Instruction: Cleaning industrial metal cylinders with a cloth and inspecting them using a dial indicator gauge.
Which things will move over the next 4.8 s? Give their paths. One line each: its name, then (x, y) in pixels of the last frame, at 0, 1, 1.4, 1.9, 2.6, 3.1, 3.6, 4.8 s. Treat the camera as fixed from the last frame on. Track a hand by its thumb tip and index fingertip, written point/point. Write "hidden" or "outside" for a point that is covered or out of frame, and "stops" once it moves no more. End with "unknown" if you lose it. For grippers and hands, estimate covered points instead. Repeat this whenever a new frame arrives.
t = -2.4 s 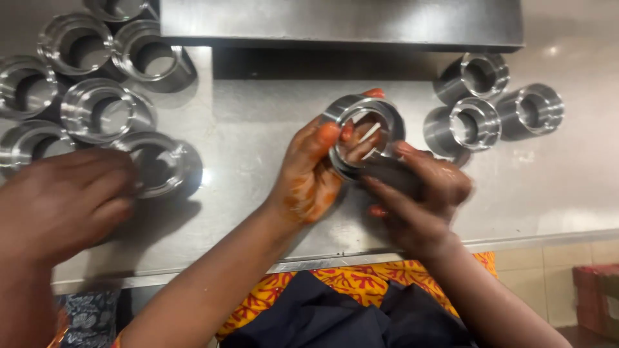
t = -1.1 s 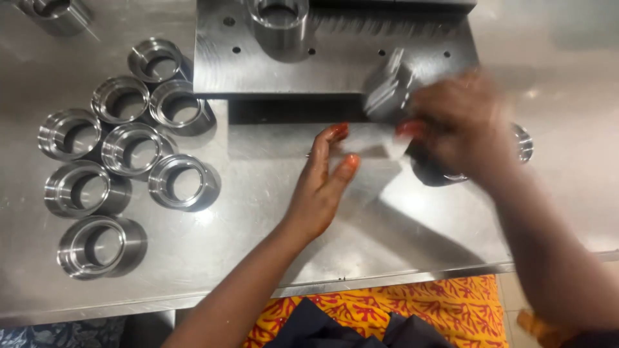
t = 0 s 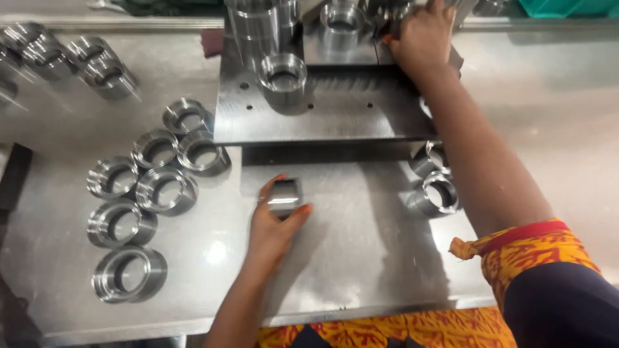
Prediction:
dark cleaning cloth: (453, 60) (350, 228) (367, 228) (366, 242) (353, 222) (376, 189) (380, 202) (351, 189)
steel cylinder: (406, 17) (450, 142) stops
steel cylinder: (284, 197) (327, 190) (321, 196) (334, 204) (353, 216) (368, 225) (362, 227) (333, 210)
left hand: (307, 208)/(284, 177) (359, 216)/(329, 159) (338, 211)/(334, 171) (347, 226)/(344, 182) (370, 248)/(370, 214) (372, 255)/(375, 230) (368, 252)/(376, 209) (303, 176)/(334, 176)
right hand: (390, 37)/(412, 29) (376, 190)/(365, 180) (387, 253)/(390, 235) (392, 269)/(389, 260) (359, 267)/(356, 255) (345, 216)/(348, 206) (357, 205)/(365, 188) (346, 208)/(346, 194)

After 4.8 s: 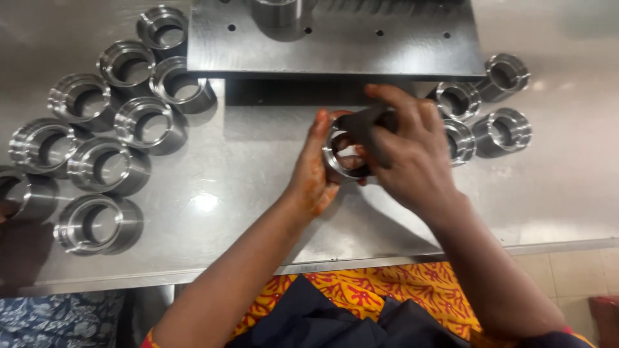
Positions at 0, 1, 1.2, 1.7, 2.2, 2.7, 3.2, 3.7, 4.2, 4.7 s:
dark cleaning cloth: (368, 130) outside outside (455, 57) (421, 140) (361, 223) (397, 235) (363, 223) (306, 212) (324, 209)
steel cylinder: (348, 148) outside outside outside (382, 143) stops
steel cylinder: (181, 84) (212, 98) (218, 104) (227, 110) (302, 202) (375, 279) (346, 310) (294, 283) (280, 235) (291, 207)
left hand: (313, 112)/(349, 116) (242, 120)/(218, 107) (247, 123)/(225, 117) (256, 131)/(229, 116) (316, 223)/(313, 187) (377, 301)/(377, 277) (346, 313)/(350, 212) (271, 253)/(311, 210) (265, 195)/(290, 187) (283, 179)/(297, 170)
right hand: (361, 153)/(362, 136) outside outside outside (384, 167)/(393, 156) (343, 249)/(341, 239) (385, 243)/(390, 228) (349, 254)/(345, 234) (308, 253)/(311, 226) (323, 235)/(326, 215)

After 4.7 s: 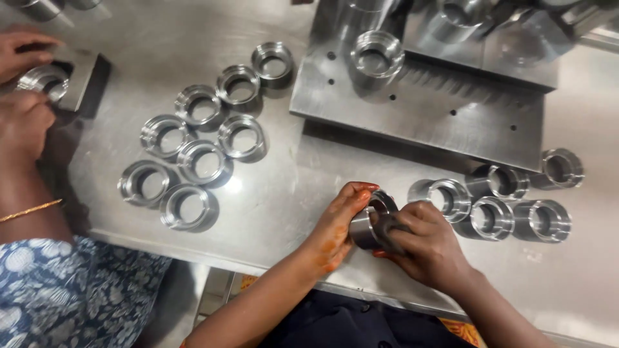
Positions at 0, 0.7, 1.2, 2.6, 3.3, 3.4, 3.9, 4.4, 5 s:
dark cleaning cloth: (389, 230) (571, 37) (581, 20) (478, 266) (439, 202) (446, 274) (448, 234) (441, 223) (555, 133)
steel cylinder: (373, 219) (551, 31) (553, 34) (423, 232) stops
steel cylinder: (203, 162) (222, 137) (223, 146) (440, 223) (467, 242) (448, 231) (418, 220) (425, 243) (547, 104)
left hand: (363, 193)/(374, 189) (242, 147)/(216, 127) (245, 158)/(215, 135) (422, 254)/(430, 197) (446, 275)/(454, 249) (445, 268)/(453, 211) (399, 206)/(417, 184) (396, 202)/(414, 202) (313, 147)/(305, 126)
right hand: (381, 252)/(390, 235) (560, 64)/(572, 47) (542, 45)/(567, 35) (459, 274)/(469, 268) (436, 221)/(437, 214) (442, 237)/(436, 227) (423, 244)/(435, 219) (431, 246)/(433, 228) (516, 150)/(535, 138)

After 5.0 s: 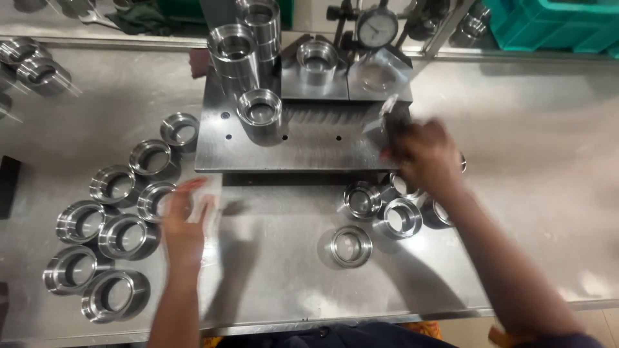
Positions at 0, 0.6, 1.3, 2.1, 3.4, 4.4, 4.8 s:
dark cleaning cloth: (404, 140) (422, 105) (391, 122) (332, 243) (344, 250) (383, 133) (425, 98)
steel cylinder: (390, 121) (379, 66) (382, 104) (438, 205) stops
steel cylinder: (158, 201) (160, 202) (161, 208) hidden (310, 249) (373, 111) (384, 58)
left hand: (222, 204)/(210, 187) (183, 213)/(159, 212) (184, 222)/(164, 225) (340, 289)/(335, 253) (280, 247)/(303, 226) (270, 225)/(260, 198) (232, 229)/(220, 212)
right hand: (385, 160)/(393, 147) (363, 83)/(375, 70) (385, 123)/(400, 115) (333, 289)/(336, 277) (326, 268)/(332, 257) (388, 147)/(381, 132) (370, 75)/(382, 63)

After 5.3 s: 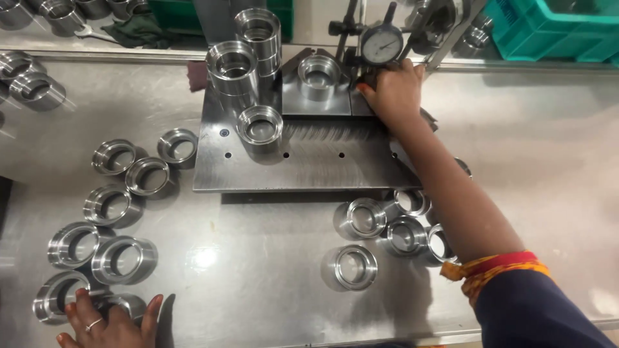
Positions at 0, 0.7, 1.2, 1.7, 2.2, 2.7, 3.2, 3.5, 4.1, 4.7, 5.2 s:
dark cleaning cloth: (428, 121) (443, 191) (416, 242) (347, 257) (338, 277) (327, 266) (321, 279) (338, 215) (433, 115) (425, 113) (454, 169)
steel cylinder: (385, 75) (453, 155) (484, 197) stops
steel cylinder: (120, 308) (204, 298) (330, 274) (345, 295) (321, 258) (302, 254) (316, 256) (318, 206) (392, 77) (384, 74) (470, 146)
steel cylinder: (123, 260) (123, 260) (123, 260) (123, 260) (123, 260) (123, 260) (123, 260) (123, 260) (123, 242) (123, 242) (186, 258)
left hand: (162, 303)/(121, 318) (230, 302)/(211, 280) (344, 301)/(340, 261) (359, 317)/(355, 292) (292, 264)/(318, 243) (274, 243)/(300, 236) (292, 237)/(315, 229) (273, 240)/(268, 206) (150, 236)/(112, 229) (147, 237)/(113, 232) (201, 256)/(167, 240)
right hand: (363, 91)/(379, 87) (443, 173)/(449, 167) (406, 255)/(400, 241) (329, 270)/(330, 250) (326, 296)/(330, 280) (323, 273)/(331, 243) (311, 312)/(317, 270) (337, 237)/(339, 220) (375, 95)/(381, 83) (366, 93)/(384, 93) (462, 150)/(469, 146)

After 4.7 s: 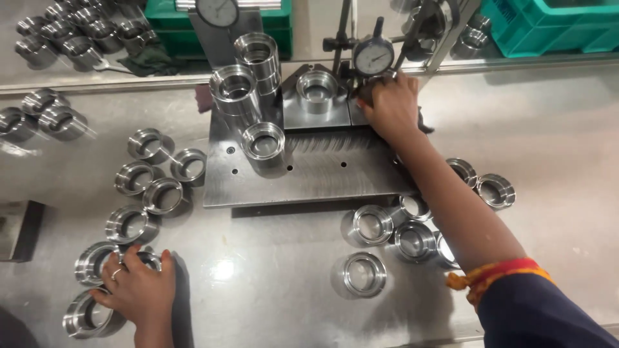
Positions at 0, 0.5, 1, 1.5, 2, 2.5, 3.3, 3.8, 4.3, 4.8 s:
dark cleaning cloth: (423, 123) (460, 174) (395, 248) outside (353, 295) (373, 284) (357, 302) (394, 118) (425, 138) (454, 200)
steel cylinder: (379, 89) (473, 150) (462, 160) stops
steel cylinder: (145, 263) (202, 275) (272, 282) (371, 308) (328, 287) (338, 281) (339, 286) (382, 103) (380, 102) (444, 182)
steel cylinder: (98, 264) (98, 264) (98, 264) (98, 264) (98, 264) (98, 264) (98, 264) (186, 263) (186, 266) (186, 278)
left hand: (167, 257)/(136, 254) (217, 273)/(185, 259) (296, 304)/(276, 276) (376, 342)/(377, 307) (317, 303)/(337, 260) (310, 284)/(330, 261) (307, 274)/(330, 262) (211, 259)/(179, 248) (206, 263)/(182, 250) (215, 274)/(195, 284)
right hand: (363, 108)/(381, 107) (466, 155)/(473, 151) (381, 267)/(383, 248) (351, 302)/(347, 285) (345, 304)/(346, 284) (348, 305)/(354, 272) (358, 320)/(353, 291) (400, 128)/(392, 112) (369, 117)/(375, 107) (445, 204)/(453, 192)

